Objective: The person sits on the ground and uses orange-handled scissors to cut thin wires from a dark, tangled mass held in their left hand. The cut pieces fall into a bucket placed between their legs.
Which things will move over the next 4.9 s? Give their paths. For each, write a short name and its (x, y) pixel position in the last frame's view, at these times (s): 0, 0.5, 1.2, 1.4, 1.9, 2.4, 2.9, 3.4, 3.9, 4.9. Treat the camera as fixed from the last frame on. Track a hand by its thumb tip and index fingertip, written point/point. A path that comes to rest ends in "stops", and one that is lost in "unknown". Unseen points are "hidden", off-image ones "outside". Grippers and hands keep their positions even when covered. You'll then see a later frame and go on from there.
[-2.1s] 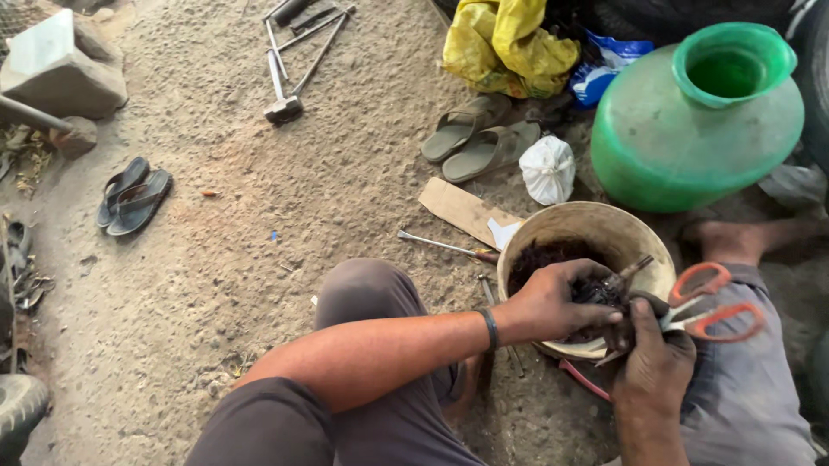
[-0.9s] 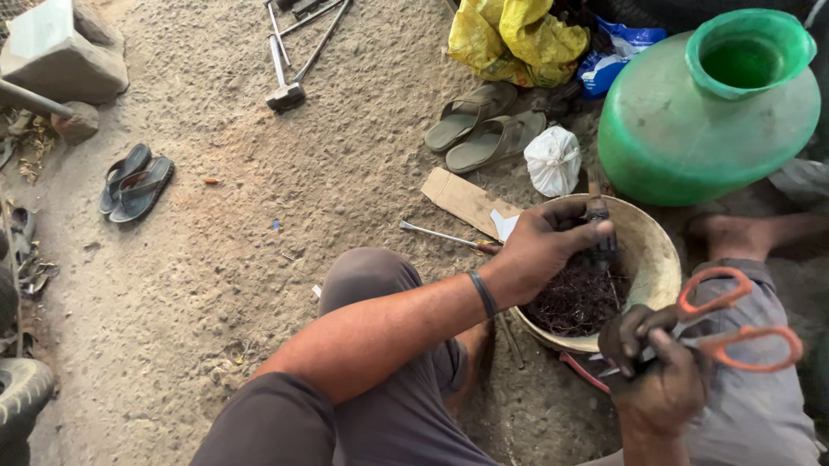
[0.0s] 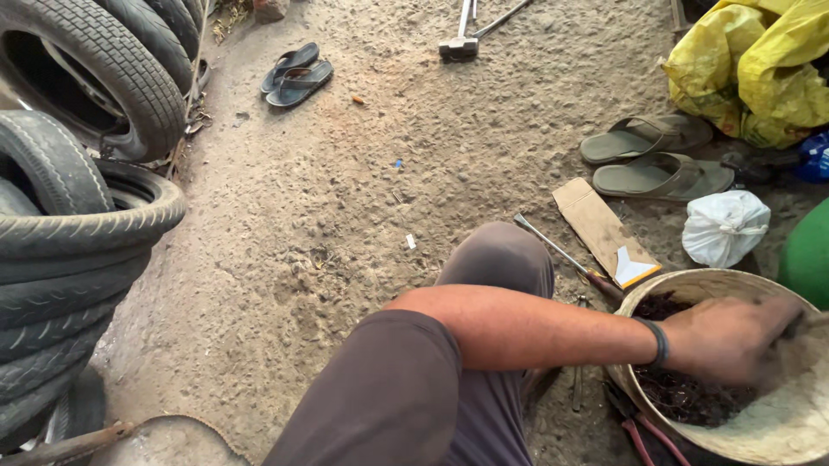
dark motor armature with wire windings: (785, 326) (804, 340) (790, 396) (794, 384) (802, 300) (774, 360) (771, 313) (780, 313) (780, 377) (773, 318)
left hand: (780, 367)/(788, 315) (786, 380)/(823, 314) (755, 418)/(807, 393) (763, 412)/(808, 384) (804, 335)/(828, 302) (763, 399)/(773, 383) (796, 364)/(773, 317) (801, 355)/(798, 319) (765, 408)/(783, 376) (805, 344)/(767, 297)
right hand: (784, 383)/(776, 387) (806, 395)/(814, 401) (825, 414)/(818, 413) outside/(826, 423) outside/(827, 426) outside outside/(828, 430) outside (816, 426)/(814, 424) (783, 425)/(785, 420)

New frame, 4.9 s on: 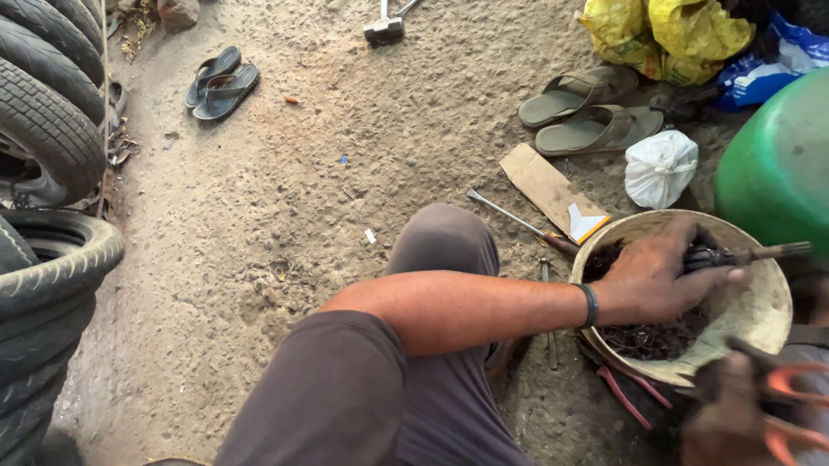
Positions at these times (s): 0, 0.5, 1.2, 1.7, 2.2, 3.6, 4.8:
orange-handled scissors: (773, 404) (734, 395) (736, 348) outside outside outside outside
dark motor armature with wire windings: (712, 260) (675, 167) (734, 244) (739, 278) (739, 286) (759, 315) (732, 325)
left hand: (741, 281)/(706, 240) (689, 148)/(683, 171) (730, 277)/(745, 232) (735, 314)/(759, 271) (736, 330)/(753, 274) (745, 355)/(778, 306) (716, 358)/(745, 313)
right hand: (734, 359)/(736, 354) (753, 363)/(746, 354) (729, 338)/(740, 333) outside/(767, 350) (796, 371)/(808, 360) (803, 369)/(789, 356) (784, 368)/(769, 356)

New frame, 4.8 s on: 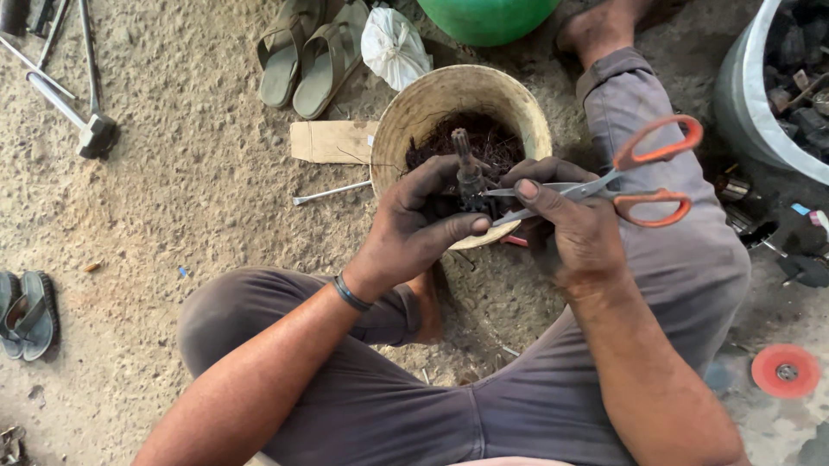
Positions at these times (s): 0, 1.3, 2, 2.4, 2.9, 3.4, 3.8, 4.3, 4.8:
orange-handled scissors: (600, 186) (597, 202) (587, 192) (592, 198) (576, 191) (594, 201) (616, 189) (558, 168) (623, 138)
dark motor armature with wire windings: (471, 185) (460, 188) (463, 186) (463, 191) (465, 189) (466, 178) (471, 171) (457, 162) (444, 167)
left hand: (481, 223)/(474, 164) (487, 218)/(465, 175) (485, 225)/(470, 177) (488, 219)/(464, 178) (489, 228)/(473, 179) (481, 217)/(474, 162) (474, 202)/(468, 152) (460, 179)/(453, 140) (459, 177)/(465, 149)
right hand: (527, 184)/(518, 179) (511, 191)/(506, 183) (519, 184)/(506, 182) (518, 187)/(512, 183) (528, 180)/(524, 196) (539, 181)/(522, 187) (539, 171)/(517, 164) (499, 187)/(508, 186) (565, 148)/(570, 157)

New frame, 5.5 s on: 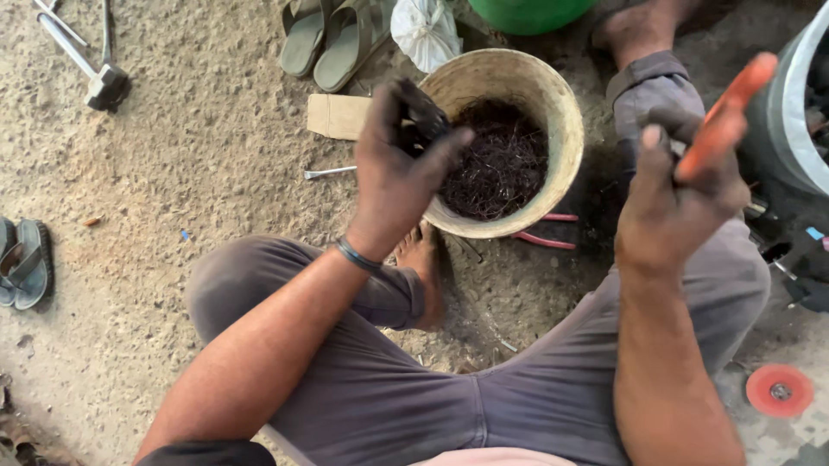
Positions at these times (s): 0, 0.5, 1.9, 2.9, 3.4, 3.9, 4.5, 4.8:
orange-handled scissors: (706, 140) (548, 173) (516, 188) (562, 210) (599, 156) (553, 183) (580, 181) (575, 190)
dark motor armature with wire windings: (425, 120) (450, 129) (464, 156) (469, 167) (431, 131) (483, 179) (481, 171) (451, 147)
left hand: (469, 132)/(430, 106) (451, 123)/(454, 96) (470, 183)/(477, 131) (479, 203)/(457, 158) (450, 154)/(444, 118) (490, 216)/(479, 176) (485, 197)/(470, 171) (481, 193)/(449, 159)
right hand: (637, 131)/(640, 120) (536, 165)/(535, 171) (513, 197)/(520, 184) (537, 187)/(548, 188) (588, 154)/(611, 125) (528, 180)/(533, 171) (536, 181)/(540, 172) (530, 191)/(534, 180)

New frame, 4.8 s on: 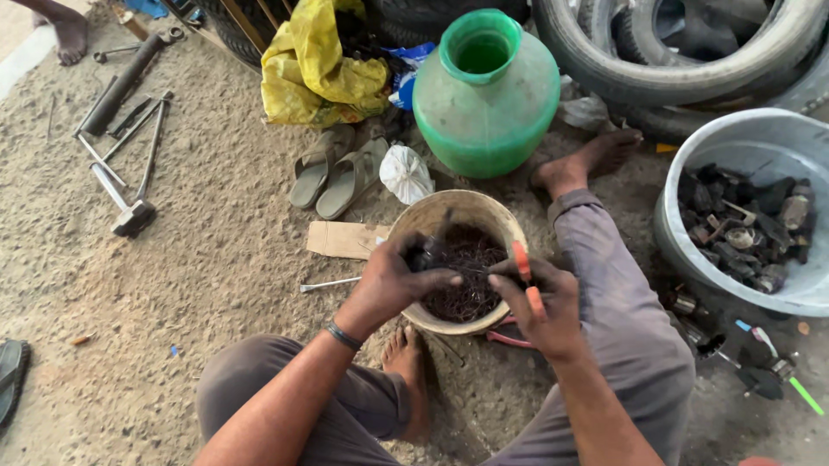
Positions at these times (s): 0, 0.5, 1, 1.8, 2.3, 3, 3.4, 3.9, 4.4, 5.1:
orange-handled scissors: (528, 283) (525, 291) (484, 290) (548, 266) (544, 270) (606, 288) (605, 285) (598, 283) (602, 280) (625, 257)
dark motor armature with wire windings: (433, 251) (381, 219) (431, 247) (385, 209) (427, 223) (451, 244) (459, 246) (464, 235) (439, 263) (464, 236)
left hand: (457, 286)/(431, 261) (414, 224)/(403, 210) (456, 267)/(441, 232) (424, 212)/(400, 196) (442, 236)/(431, 211) (462, 271)/(463, 214) (475, 276)/(472, 232) (476, 265)/(470, 231) (421, 277)/(424, 265) (458, 249)/(458, 249)
right hand: (495, 285)/(497, 276) (495, 284)/(501, 276) (479, 292)/(480, 274) (511, 260)/(519, 271) (521, 263)/(528, 246) (554, 259)/(535, 278) (531, 272)/(537, 262) (525, 261)/(527, 260) (540, 259)/(541, 257) (561, 237)/(563, 241)

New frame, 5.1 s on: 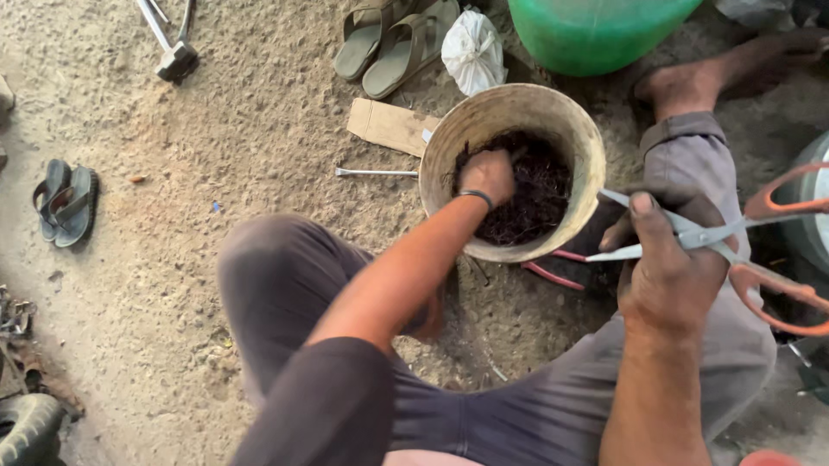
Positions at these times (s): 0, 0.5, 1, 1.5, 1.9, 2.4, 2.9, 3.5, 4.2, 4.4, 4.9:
orange-handled scissors: (719, 237) (712, 222) (683, 270) (641, 270) (650, 263) (648, 262) (649, 261) (632, 271) (622, 235) (620, 224) (608, 235)
dark motor armature with wire windings: (513, 158) (513, 157) (487, 197) (513, 198) (522, 200) (516, 202) (519, 196) (515, 203) (516, 217) (517, 222) (504, 199)
left hand: (502, 173)/(502, 172) (506, 174)/(500, 166) (502, 232)/(507, 180) (514, 242)/(527, 183) (517, 242)/(530, 181) (520, 253)/(516, 191) (513, 232)/(526, 174) (523, 242)/(518, 183) (523, 265)/(518, 200) (527, 273)/(523, 204) (521, 246)/(511, 188)
right hand: (637, 194)/(637, 198) (632, 192)/(637, 191) (604, 241)/(603, 229) (554, 235)/(563, 223) (564, 228)/(574, 221) (563, 225)/(571, 221) (570, 227)/(576, 224) (559, 226)/(569, 226) (578, 207)/(553, 222) (583, 199)/(564, 231) (533, 233)/(534, 211)

